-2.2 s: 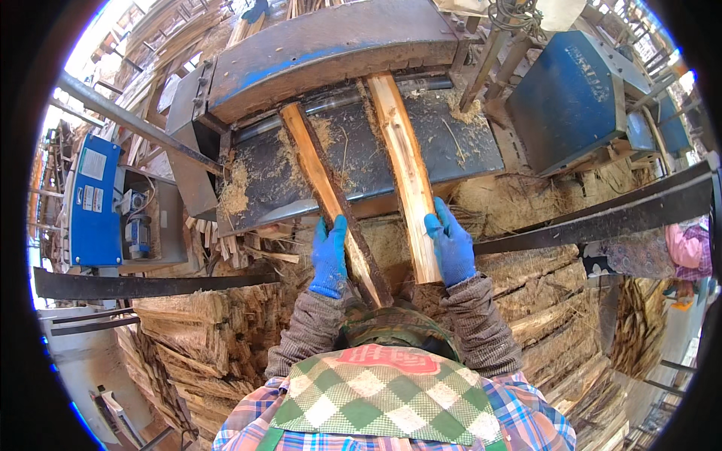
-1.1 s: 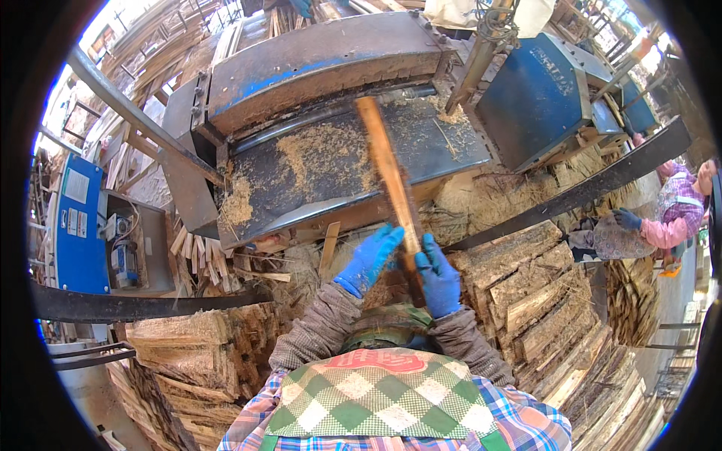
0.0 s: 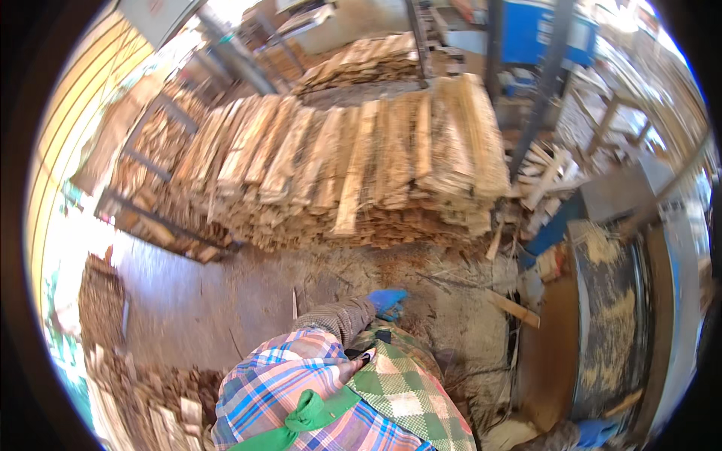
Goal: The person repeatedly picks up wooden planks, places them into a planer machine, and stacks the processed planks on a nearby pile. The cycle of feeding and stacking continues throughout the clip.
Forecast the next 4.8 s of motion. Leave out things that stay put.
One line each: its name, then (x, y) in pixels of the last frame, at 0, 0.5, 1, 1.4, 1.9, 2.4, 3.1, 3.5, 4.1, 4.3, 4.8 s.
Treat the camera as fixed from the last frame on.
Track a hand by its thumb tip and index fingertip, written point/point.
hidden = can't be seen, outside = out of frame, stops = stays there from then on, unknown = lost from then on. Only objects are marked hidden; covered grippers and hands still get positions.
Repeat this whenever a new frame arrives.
narrow pale plank: (358, 167) (358, 167) (336, 141) (344, 183) (472, 194) (564, 413) (593, 398) (626, 382) hidden hidden hidden
bark-edged wooden plank: hidden hidden hidden hidden hidden (542, 332) (575, 319) (576, 316) (574, 352) (572, 393) (599, 381)
light bark-edged plank: hidden hidden hidden hidden hidden hidden hidden hidden (570, 325) (577, 332) (586, 331)
left hand: (414, 293)/(413, 299) (300, 216)/(311, 222) (326, 200)/(334, 192) (320, 201)/(352, 212) (461, 240)/(488, 259) (531, 327)/(522, 353) (566, 317)/(550, 344) (561, 319)/(549, 346) (568, 307)/(560, 331) (579, 315)/(567, 338) (586, 323)/(570, 336)
right hand: (614, 420)/(618, 422) (355, 219)/(376, 221) (323, 185)/(354, 164) (341, 224)/(371, 204) (407, 338)/(442, 328) (513, 428)/(526, 431) (561, 423)/(569, 429) (605, 418)/(606, 422) (518, 380)/(529, 383) (519, 413)/(529, 416) (565, 406)/(570, 411)

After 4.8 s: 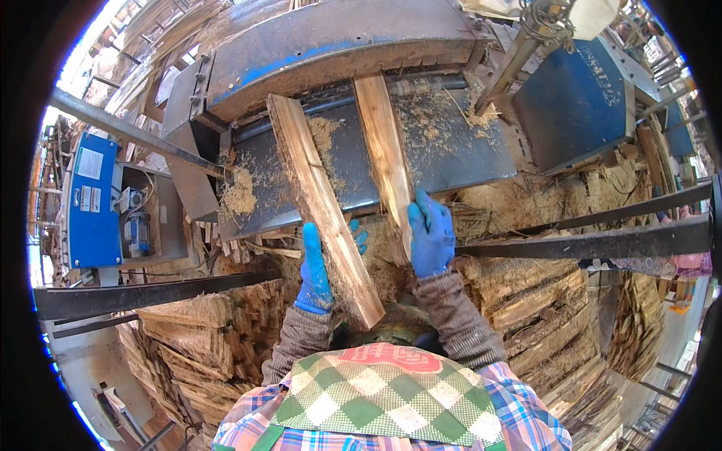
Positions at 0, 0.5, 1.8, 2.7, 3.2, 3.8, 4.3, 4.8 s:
bark-edged wooden plank: (387, 163) (375, 101) hidden hidden hidden hidden hidden hidden
light bark-edged plank: (325, 209) (323, 211) (360, 153) hidden hidden hidden hidden hidden
knotty bark-edged plank: hidden hidden (315, 210) (386, 204) (422, 182) (407, 104) hidden hidden
left hand: (307, 228)/(338, 217) (307, 229)/(340, 222) (306, 232)/(312, 234) (385, 251)/(370, 232) (436, 295)/(414, 241) (424, 172)/(397, 146) (362, 293)/(347, 279) outside
right hand: (418, 207)/(427, 191) (408, 136)/(417, 126) (389, 168)/(398, 149) (408, 274)/(421, 248) (446, 238)/(455, 217) (446, 146)/(450, 132) (447, 107)/(456, 99) (345, 305)/(339, 291)

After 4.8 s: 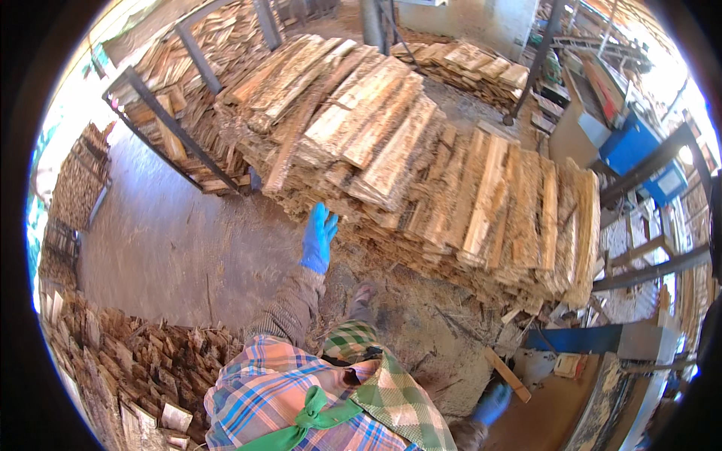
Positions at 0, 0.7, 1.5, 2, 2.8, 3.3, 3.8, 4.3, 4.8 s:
long narrow bark-covered slab: (308, 113) (325, 110) (573, 398) hidden hidden hidden hidden hidden hidden
wide pale plank: (355, 104) (355, 104) (355, 104) (355, 104) (380, 103) (445, 183) (587, 385) (579, 436) (582, 427)
left hand: (339, 201)/(340, 197) (273, 182)/(296, 183) (443, 327)/(446, 325) (418, 302)/(414, 299) (328, 122)/(342, 132) (415, 171)/(444, 179) (564, 382)/(562, 403) (578, 413)/(564, 434) (599, 373)/(588, 387)
right hand: (503, 397)/(509, 393) (361, 173)/(356, 184) (485, 399)/(493, 394) (607, 430)/(602, 428) (382, 126)/(373, 136) (432, 286)/(461, 271) (504, 427)/(502, 405) (535, 444)/outside (539, 440)/(545, 448)

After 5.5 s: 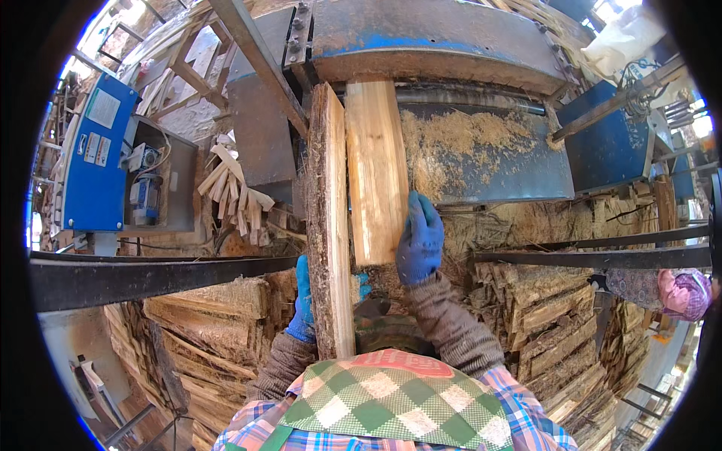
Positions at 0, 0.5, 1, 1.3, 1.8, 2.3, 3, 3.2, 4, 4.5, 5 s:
wide pale plank: (377, 171) (367, 96) hidden hidden hidden hidden hidden hidden hidden hidden hidden
wide knotty plank: (332, 220) (308, 235) (390, 223) (432, 228) (507, 229) (512, 193) (505, 116) (511, 97) hidden hidden hidden
sawdust-covered pale plank: hidden hidden hidden hidden (449, 236) (445, 206) (426, 200) (433, 201) (503, 215) (435, 208) (416, 172)
orange plank with dark bark edges: hidden hidden hidden hidden hidden hidden hidden hidden (390, 221) (349, 211) (356, 204)
left hand: (296, 262)/(338, 253) (298, 295)/(312, 283) (373, 254)/(406, 252) (429, 243)/(445, 226) (425, 256)/(452, 240) (430, 232)/(446, 212) (420, 240)/(433, 223) (424, 233)/(439, 219) (388, 244)/(358, 225) (341, 232)/(318, 216) (344, 232)/(325, 214)
right hand: (410, 218)/(415, 196) (376, 155)/(374, 131) (508, 247)/(516, 223) (505, 307)/(520, 266) (528, 290)/(534, 270) (536, 245)/(536, 230) (529, 160)/(536, 147) (529, 157)/(537, 146) (519, 275)/(524, 255) (467, 274)/(472, 249) (449, 199)/(453, 185)

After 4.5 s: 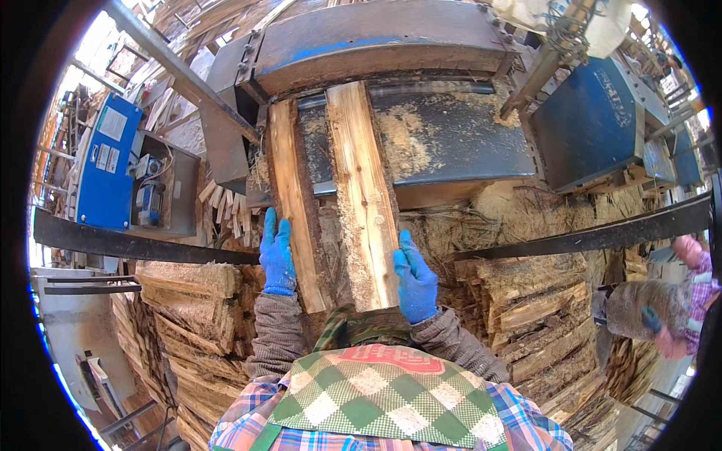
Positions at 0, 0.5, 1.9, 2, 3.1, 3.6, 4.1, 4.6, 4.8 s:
sawdust-covered pale plank: (363, 194) (346, 162) hidden hidden hidden hidden hidden hidden hidden
orange plank with dark bark edges: (296, 203) (302, 196) (428, 136) (429, 134) hidden hidden hidden hidden hidden
crooked bark-covered wood piece: hidden hidden hidden hidden hidden outside (217, 425) (263, 388) (263, 366)
left hand: (285, 221)/(271, 208) (289, 220)/(278, 207) (435, 218)/(415, 178) (438, 207)/(419, 167) outside outside (235, 446)/(233, 431) (276, 405)/(280, 374) (270, 400)/(285, 359)
right hand: (400, 258)/(408, 234) (376, 183)/(383, 171) (448, 173)/(457, 162) (450, 161)/(460, 153) (348, 269)/(342, 253) outside/(226, 436) (240, 417)/(245, 409) (353, 418)/(328, 376) (361, 417)/(348, 368)

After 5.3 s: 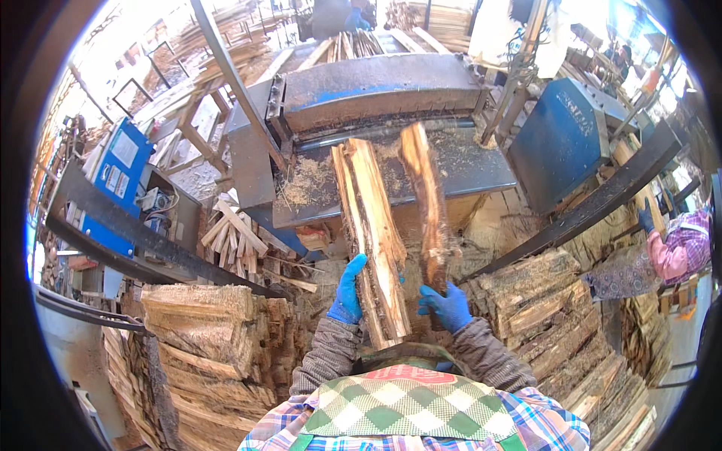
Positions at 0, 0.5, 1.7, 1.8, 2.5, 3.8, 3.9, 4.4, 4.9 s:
crooked bark-covered wood piece: (430, 209) (392, 68) hidden hidden hidden hidden hidden hidden hidden
narrow split wood slab: (380, 214) (385, 209) (428, 134) (426, 131) hidden hidden hidden hidden hidden
wavy-edged wood slab: (367, 242) (359, 228) (392, 204) (389, 207) (445, 188) hidden hidden hidden hidden
thin brown wood slab: hidden hidden (367, 211) (364, 214) (372, 211) (367, 89) hidden hidden hidden
left hand: (362, 259)/(380, 254) (353, 236)/(369, 233) (373, 212)/(377, 212) (372, 214)/(376, 214) (359, 207)/(364, 212) (337, 318)/(345, 308) (327, 385)/(333, 370) outside outside
right hand: (423, 287)/(423, 281) (409, 214)/(426, 189) (451, 154)/(458, 145) (449, 161)/(456, 151) (466, 222)/(473, 209) (389, 109)/(386, 106) (355, 105)/(354, 100) outside/(280, 448) outside

